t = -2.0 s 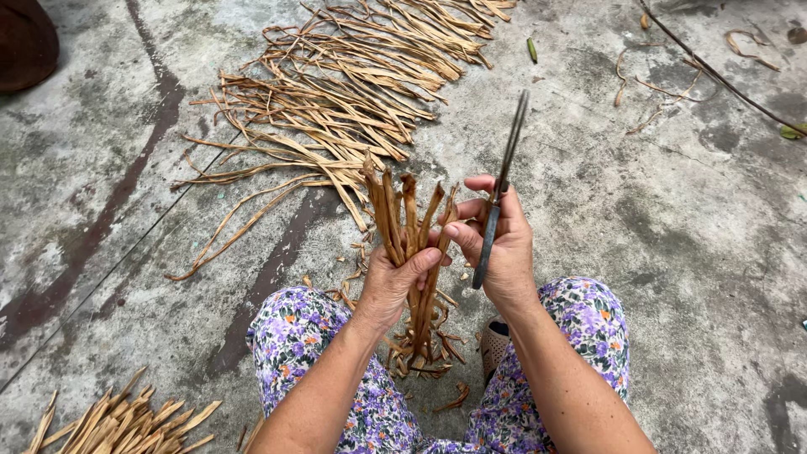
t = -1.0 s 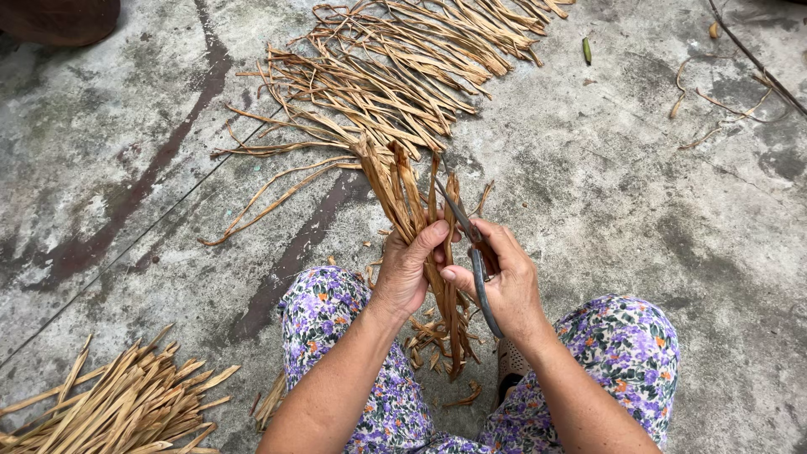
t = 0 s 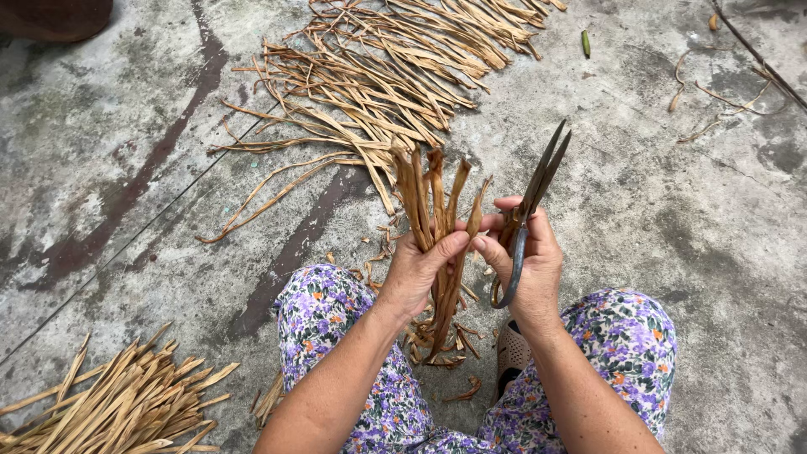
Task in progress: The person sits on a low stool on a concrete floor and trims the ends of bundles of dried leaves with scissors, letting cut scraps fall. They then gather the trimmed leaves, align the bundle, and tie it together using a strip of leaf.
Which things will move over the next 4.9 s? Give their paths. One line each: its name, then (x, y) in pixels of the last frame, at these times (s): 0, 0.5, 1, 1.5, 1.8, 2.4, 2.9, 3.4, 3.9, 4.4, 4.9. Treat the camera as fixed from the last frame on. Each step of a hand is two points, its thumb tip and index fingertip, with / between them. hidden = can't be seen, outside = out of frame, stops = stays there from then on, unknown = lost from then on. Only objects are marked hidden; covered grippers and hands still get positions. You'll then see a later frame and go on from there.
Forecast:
large metal scissors: (523, 212) (524, 217) (511, 237) (526, 209) (528, 203) (503, 196) (508, 194) (502, 199) (555, 194) (488, 201) (515, 205)
bundle of dried leaves: (439, 250) (440, 254) (416, 245) (429, 249) (438, 259) (431, 256) (437, 258) (429, 266) (408, 246) (423, 261) (414, 254)
left hand: (460, 239)/(465, 231) (460, 241)/(472, 241) (446, 242)/(453, 239) (461, 251)/(462, 260) (465, 260)/(472, 262) (459, 250)/(467, 231) (464, 249)/(471, 230) (457, 263)/(462, 243) (435, 240)/(445, 220) (448, 260)/(461, 253) (438, 241)/(440, 244)
right hand: (476, 238)/(499, 204) (491, 236)/(506, 202) (489, 275)/(497, 235) (487, 237)/(501, 204) (489, 229)/(503, 201) (473, 218)/(490, 189) (479, 217)/(493, 189) (470, 222)/(484, 192) (496, 215)/(520, 185) (451, 230)/(472, 199) (473, 236)/(483, 203)

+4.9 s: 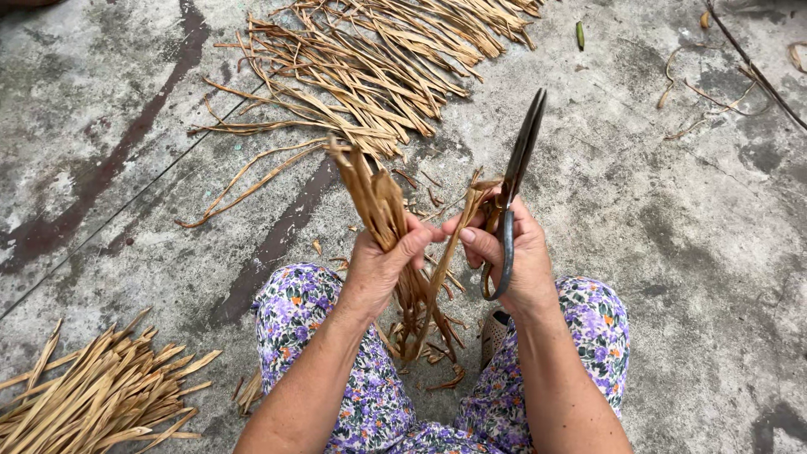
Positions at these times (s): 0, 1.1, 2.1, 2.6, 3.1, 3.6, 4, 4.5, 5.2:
large metal scissors: (507, 199) (539, 199) (450, 243) (479, 233) (502, 227) (515, 217) (513, 221) (501, 236) (532, 224)
bundle of dried leaves: (403, 246) (413, 257) (401, 242) (413, 252) (431, 263) (430, 254) (420, 259) (381, 245) (397, 248)
left hand: (428, 233)/(429, 236) (447, 254)/(447, 239) (426, 230)/(427, 227) (436, 242)/(445, 235) (459, 258)/(464, 232) (440, 242)/(451, 247) (444, 253)/(444, 247) (411, 240)/(406, 230) (428, 248)/(429, 233)
right hand: (464, 229)/(475, 195) (490, 214)/(509, 176) (422, 278)/(433, 240) (435, 258)/(452, 230) (449, 250)/(474, 215) (469, 238)/(490, 205) (465, 241)/(485, 205) (476, 272)/(485, 228) (488, 252)/(502, 220)

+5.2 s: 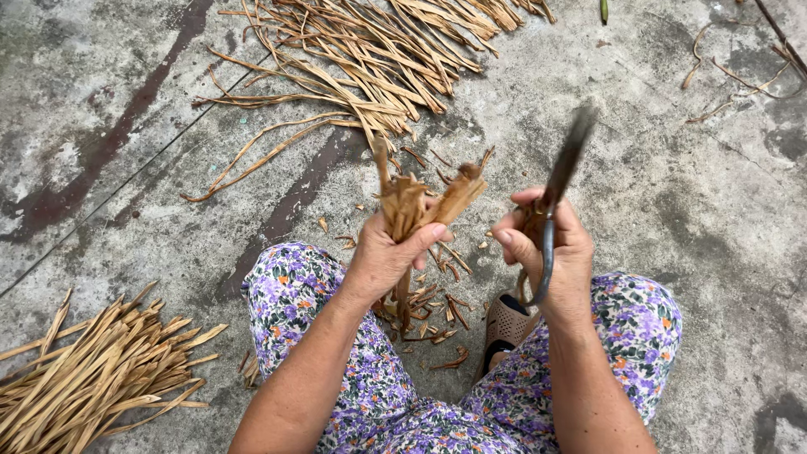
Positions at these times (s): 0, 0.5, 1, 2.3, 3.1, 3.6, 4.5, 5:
large metal scissors: (549, 206) (542, 192) (528, 197) (460, 224) (453, 226) (493, 209) (549, 198) (529, 208)
bundle of dried leaves: (406, 227) (428, 243) (438, 251) (410, 236) (411, 236) (428, 244) (436, 253) (414, 242)
left hand: (438, 228)/(439, 212) (451, 228)/(459, 209) (471, 247)/(466, 243) (429, 216)/(427, 210) (424, 215)/(424, 203) (451, 222)/(453, 222) (463, 241)/(460, 245) (447, 234)/(447, 222)
right hand: (500, 233)/(517, 201) (494, 215)/(512, 185) (475, 228)/(503, 184) (424, 263)/(461, 207) (430, 258)/(444, 224) (457, 236)/(472, 205) (497, 226)/(519, 189) (491, 233)/(508, 195)

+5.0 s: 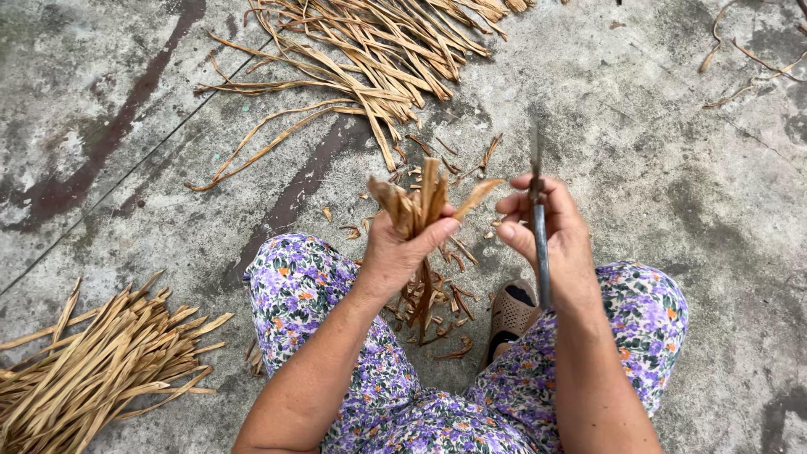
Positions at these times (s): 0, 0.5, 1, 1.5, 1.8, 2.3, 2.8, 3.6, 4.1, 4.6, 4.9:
large metal scissors: (537, 199) (499, 225) (523, 207) (532, 194) (526, 197) (488, 222) (494, 223) (544, 189) (518, 202) (485, 212) (463, 221)
bundle of dried leaves: (419, 233) (399, 227) (438, 251) (443, 251) (418, 241) (405, 238) (406, 239) (446, 252) (442, 244) (421, 230) (416, 225)
left hand: (452, 226)/(452, 213) (433, 222)/(433, 212) (466, 239)/(473, 231) (468, 248)/(482, 216) (441, 218)/(444, 209) (431, 216)/(433, 207) (434, 220)/(435, 222) (458, 233)/(469, 220) (460, 233)/(464, 221) (433, 206)/(433, 195) (432, 203)/(433, 195)
right hand: (497, 225)/(515, 186) (481, 266)/(486, 234) (475, 232)/(497, 194) (485, 217)/(503, 185) (484, 226)/(504, 179) (466, 263)/(476, 215) (472, 261)/(479, 231) (503, 221)/(514, 184) (478, 235)/(490, 196) (450, 249)/(479, 194) (431, 261)/(467, 206)

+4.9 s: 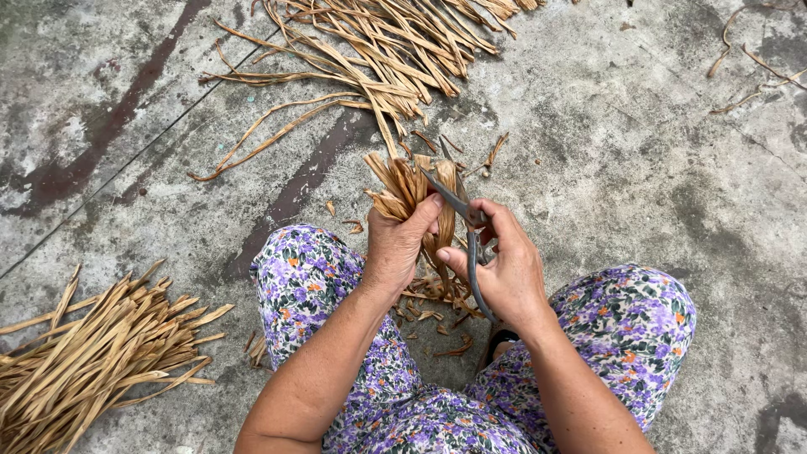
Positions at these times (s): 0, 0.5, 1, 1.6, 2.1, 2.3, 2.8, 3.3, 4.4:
large metal scissors: (470, 218) (466, 224) (493, 210) (504, 207) (535, 190) (601, 196) (599, 196) (606, 207) (586, 209)
bundle of dried leaves: (422, 221) (415, 218) (423, 221) (438, 223) (492, 214) (538, 203) (548, 203) (533, 223) (437, 199)
left hand: (439, 200)/(440, 192) (431, 196)/(430, 185) (440, 202)/(440, 191) (454, 198)/(467, 193) (409, 187)/(425, 195) (450, 218)/(467, 253) (477, 264)/(474, 287) (517, 321)/(526, 269) (293, 137)/(309, 137)
right hand: (437, 258)/(474, 204) (433, 258)/(469, 216) (452, 238)/(468, 209) (458, 237)/(483, 198) (480, 208)/(506, 179) (525, 194)/(541, 188) (532, 206)/(537, 199) (556, 211)/(568, 175) (548, 216)/(559, 175)

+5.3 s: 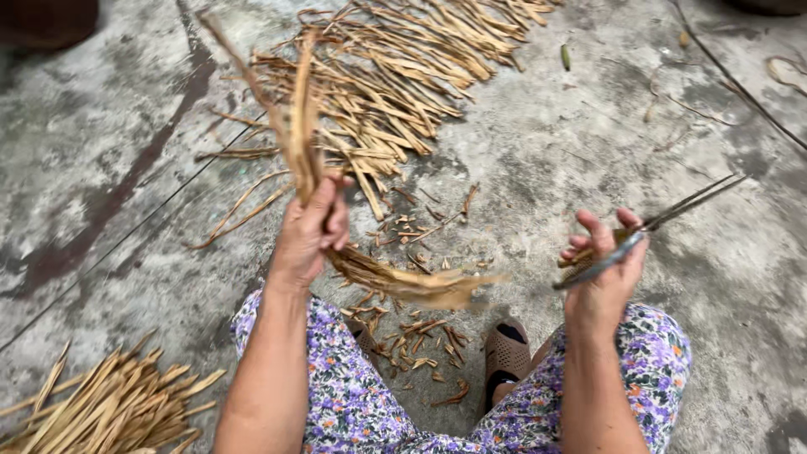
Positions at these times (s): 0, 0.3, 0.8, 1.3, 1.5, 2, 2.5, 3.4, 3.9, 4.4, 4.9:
large metal scissors: (641, 231) (512, 252) (494, 252) (480, 266) (478, 268) (484, 263) (538, 244) (473, 278) (496, 256) (503, 258) (490, 267)
bundle of dried leaves: (323, 227) (349, 213) (383, 232) (405, 252) (402, 255) (405, 270) (357, 257) (391, 275) (386, 256) (398, 265) (312, 249)
left hand: (328, 183)/(349, 188) (372, 207)/(383, 209) (398, 236)/(415, 242) (416, 266)/(432, 275) (413, 270)/(430, 280) (410, 288)/(426, 301) (358, 266)/(387, 276) (384, 305)/(400, 301) (386, 281)/(400, 282) (399, 287)/(408, 285) (318, 258)/(346, 244)
right hand: (597, 225)/(613, 212) (487, 273)/(496, 233) (471, 285)/(477, 257) (459, 298)/(465, 258) (460, 303)/(464, 269) (468, 302)/(470, 262) (510, 262)/(508, 242) (466, 318)/(465, 277) (474, 297)/(476, 261) (477, 287)/(485, 255) (469, 281)/(459, 270)

